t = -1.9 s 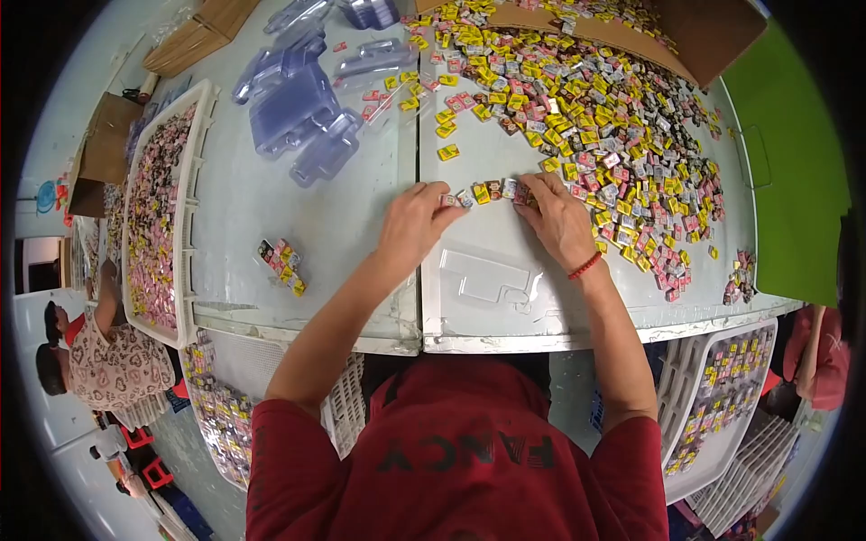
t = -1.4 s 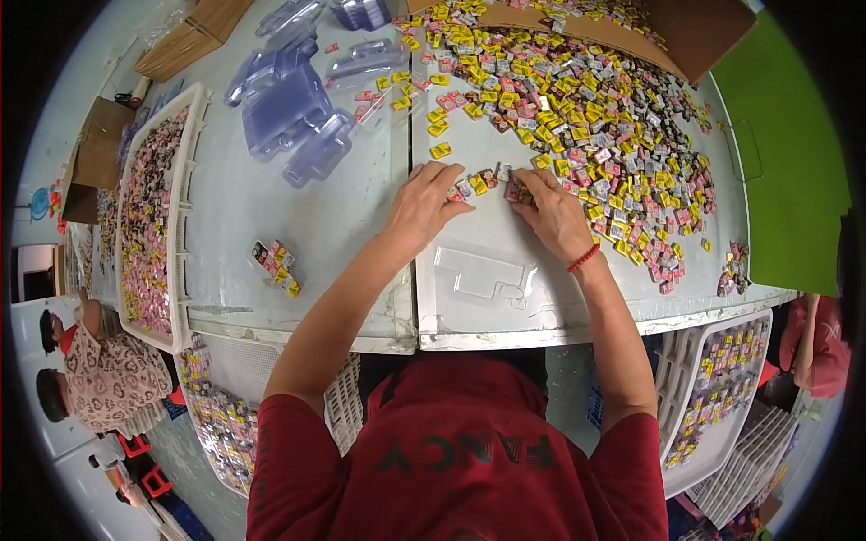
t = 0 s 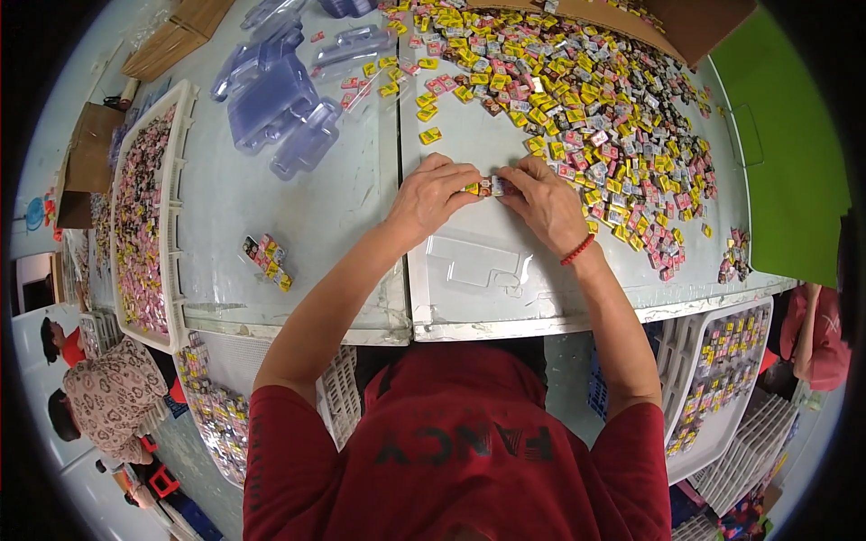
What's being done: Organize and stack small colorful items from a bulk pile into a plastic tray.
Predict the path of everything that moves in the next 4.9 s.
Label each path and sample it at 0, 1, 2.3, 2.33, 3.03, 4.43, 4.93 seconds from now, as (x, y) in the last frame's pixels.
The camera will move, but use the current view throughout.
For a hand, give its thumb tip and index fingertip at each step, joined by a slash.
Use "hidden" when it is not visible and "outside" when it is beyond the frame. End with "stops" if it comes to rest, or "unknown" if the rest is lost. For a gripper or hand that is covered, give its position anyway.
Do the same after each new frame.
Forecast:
long row of colorful small packets: (487, 187) (476, 253) (467, 247) (467, 246) (482, 240) stops
left hand: (475, 204)/(476, 172) (461, 264)/(466, 245) (435, 250)/(433, 240) (436, 249)/(434, 240) (435, 180)/(430, 167) (453, 177)/(445, 153) (457, 174)/(456, 144)
right hand: (507, 199)/(502, 171) (496, 264)/(498, 239) (468, 293)/(501, 241) (468, 293)/(502, 241) (481, 276)/(508, 229) (498, 157)/(495, 141) (501, 165)/(492, 143)

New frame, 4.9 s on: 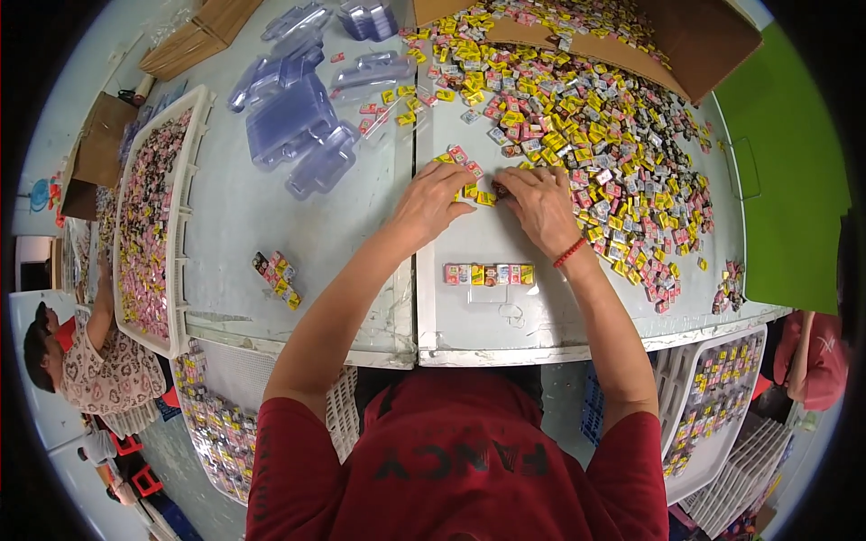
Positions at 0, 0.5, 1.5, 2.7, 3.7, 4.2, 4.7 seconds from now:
clear plastic blister tray: (490, 284) (490, 284) (490, 284) (490, 284) (496, 283) (499, 281) (276, 264)
long row of colorful small packets: (489, 275) (489, 275) (489, 275) (489, 275) (496, 274) (495, 272) (270, 266)
short row of yellow, pink and dark packets: (480, 195) (482, 198) (487, 199) (493, 289) (492, 290) (494, 289) (293, 255)
left hand: (466, 207)/(467, 178) (478, 177)/(473, 161) (482, 211)/(480, 192) (483, 301)/(484, 293) (480, 308)/(479, 280) (489, 255)/(482, 251) (271, 260)/(284, 263)
right hand: (509, 201)/(501, 178) (511, 198)/(511, 179) (500, 206)/(497, 188) (515, 300)/(510, 289) (529, 309)/(538, 281) (539, 264)/(543, 242) (549, 256)/(551, 241)

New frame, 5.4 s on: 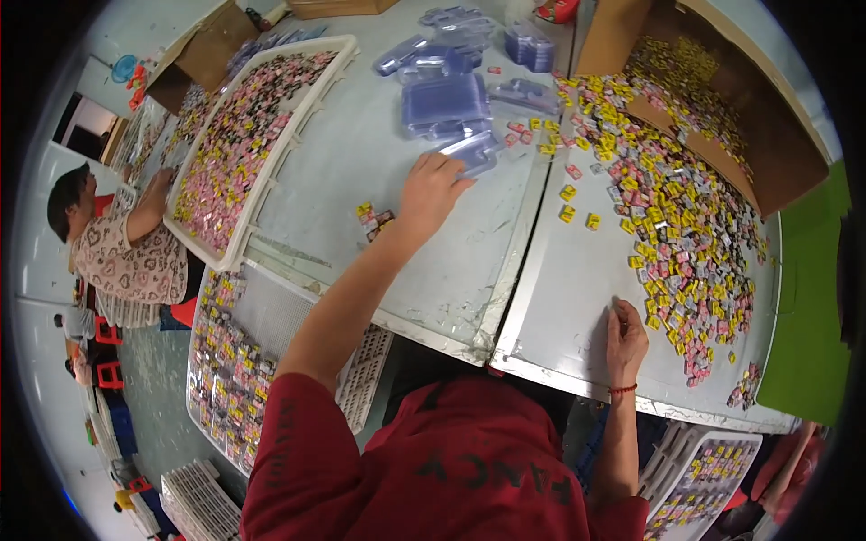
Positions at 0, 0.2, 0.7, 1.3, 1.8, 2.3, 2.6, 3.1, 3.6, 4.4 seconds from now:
clear plastic blister tray: (467, 153) (460, 145) (462, 148) (564, 324) stops
left hand: (458, 182)/(450, 171) (469, 177)/(462, 166) (464, 166)/(461, 158) (533, 341)/(547, 331) (551, 242)/(560, 223) (559, 234)/(568, 219) (558, 248)/(567, 227) (551, 248)/(558, 226) (563, 244)/(575, 222) (564, 229)/(575, 222)
right hand: (613, 312)/(620, 300) (606, 310)/(613, 299) (605, 312)/(612, 300) (608, 201)/(625, 183) (612, 248)/(612, 225) (600, 236)/(604, 222) (598, 255)/(607, 238) (600, 263)/(605, 249) (604, 258)/(613, 248) (609, 258)/(613, 239)

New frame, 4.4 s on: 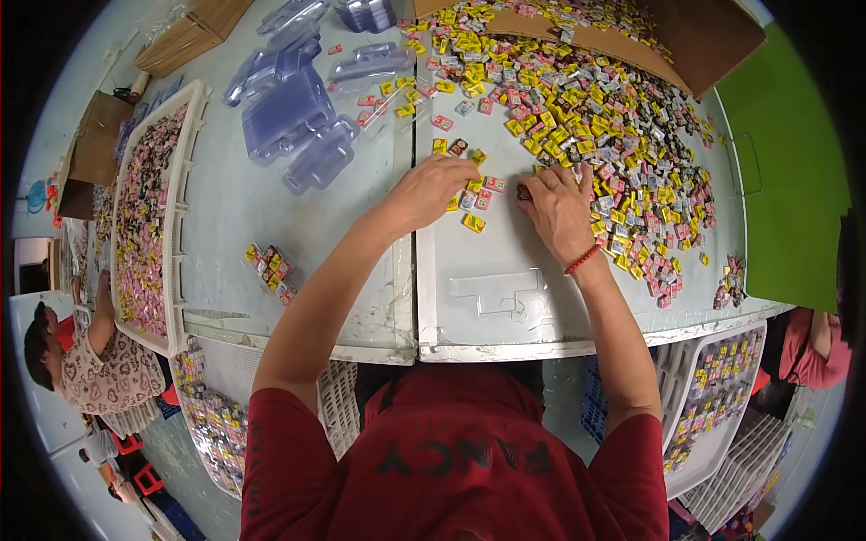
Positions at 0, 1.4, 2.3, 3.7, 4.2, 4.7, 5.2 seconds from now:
row of four yellow, pink and dark packets: (484, 185) (485, 187) (482, 180) (480, 281) stops
small yellow packet: (474, 222) (474, 222) (474, 222) (474, 222) (478, 233) (471, 224) (497, 265)
pair of gray and pink packets: (475, 200) (475, 200) (475, 200) (475, 200) (498, 228) (495, 221) (521, 259)
left hand: (461, 187)/(474, 174) (475, 206)/(480, 176) (474, 198)/(471, 168) (475, 293)/(477, 280) (484, 232)/(474, 216) (473, 226)/(473, 213) (494, 268)/(493, 253)
right hand: (526, 200)/(524, 178) (512, 199)/(505, 174) (509, 194)/(504, 170) (495, 292)/(498, 277) (509, 224)/(503, 202) (499, 219)/(496, 199) (527, 260)/(528, 242)

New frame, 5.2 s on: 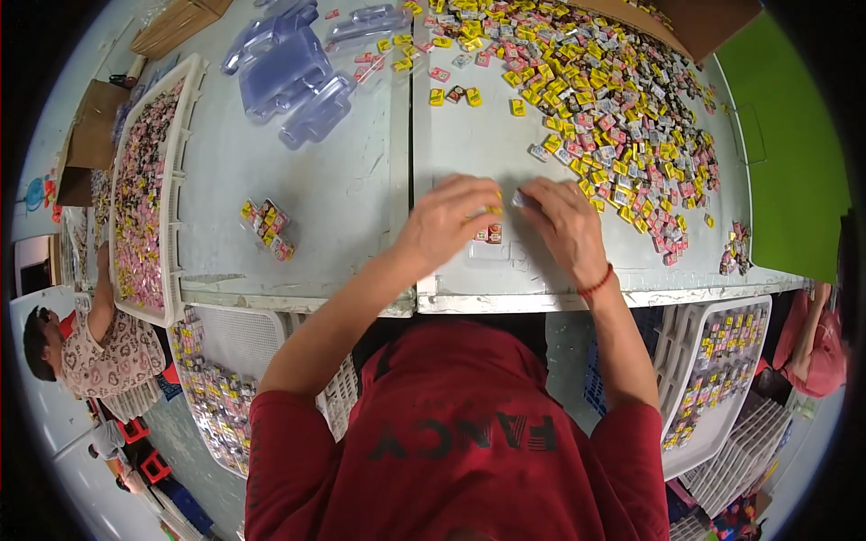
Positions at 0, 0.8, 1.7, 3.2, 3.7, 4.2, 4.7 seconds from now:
small yellow packet: (495, 207) (503, 238) (506, 227) hidden (501, 234) stops
pair of gray and pink packets: (520, 199) (518, 235) stops
pair of pink and dark packets: hidden hidden hidden hidden (451, 94) (454, 101) (473, 108)
small gray packet: hidden hidden hidden hidden (463, 64) (479, 108) (494, 133)
left hand: (493, 216)/(491, 201) (500, 242)/(507, 226) (502, 246)/(507, 235) (502, 241)/(512, 222) (444, 83)/(435, 74) (446, 111)/(449, 95) (471, 118)/(476, 99)
right hand: (527, 209)/(527, 189) (528, 248)/(519, 229) (527, 245)/(529, 235) (522, 265)/(526, 239) (480, 84)/(481, 73) (485, 115)/(484, 98) (495, 142)/(499, 128)

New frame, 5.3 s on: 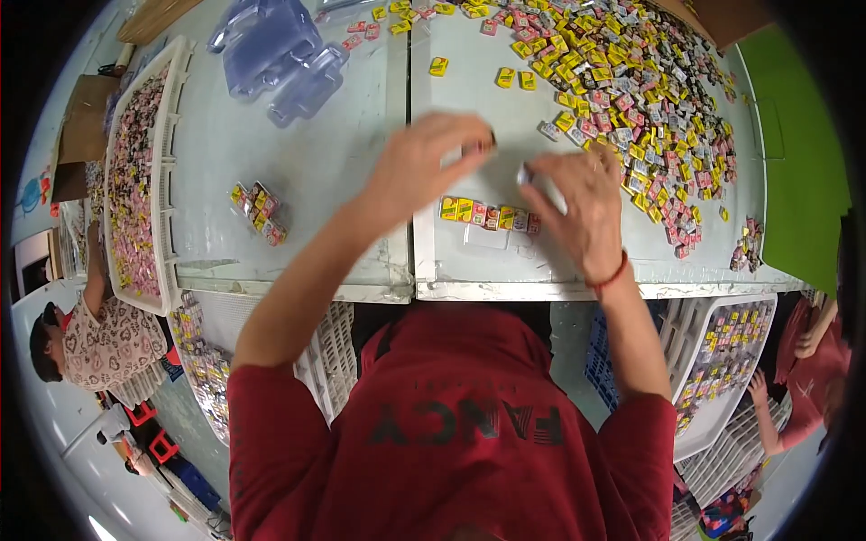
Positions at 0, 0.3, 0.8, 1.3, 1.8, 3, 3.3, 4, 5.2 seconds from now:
clear plastic blister tray: (490, 223) (490, 223) (490, 223) (497, 226) (494, 226) (509, 223) (510, 221) (510, 221) (509, 208)
small yellow packet: (507, 218) (507, 218) (507, 218) (509, 219) (512, 220) hidden hidden hidden (515, 202)
pair of pink and dark packets: (480, 143) (489, 240) (496, 236) (495, 234) hidden hidden hidden hidden (508, 226)
small gray packet: (525, 174) (501, 245) (507, 238) (505, 238) hidden hidden hidden hidden (518, 227)
left hand: (484, 158)/(481, 143) (482, 254)/(487, 243) (480, 253)/(491, 241) (477, 253)/(489, 236) (476, 295)/(492, 238) (509, 276)/(521, 213) (511, 280)/(523, 220) (513, 278)/(527, 218) (506, 188)/(502, 184)
right hand: (525, 182)/(530, 169) (508, 251)/(510, 235) (509, 250)/(509, 240) (510, 251)/(508, 239) (506, 268)/(506, 239) (501, 268)/(533, 211) (498, 269)/(543, 209) (503, 267)/(540, 206) (515, 255)/(523, 207)

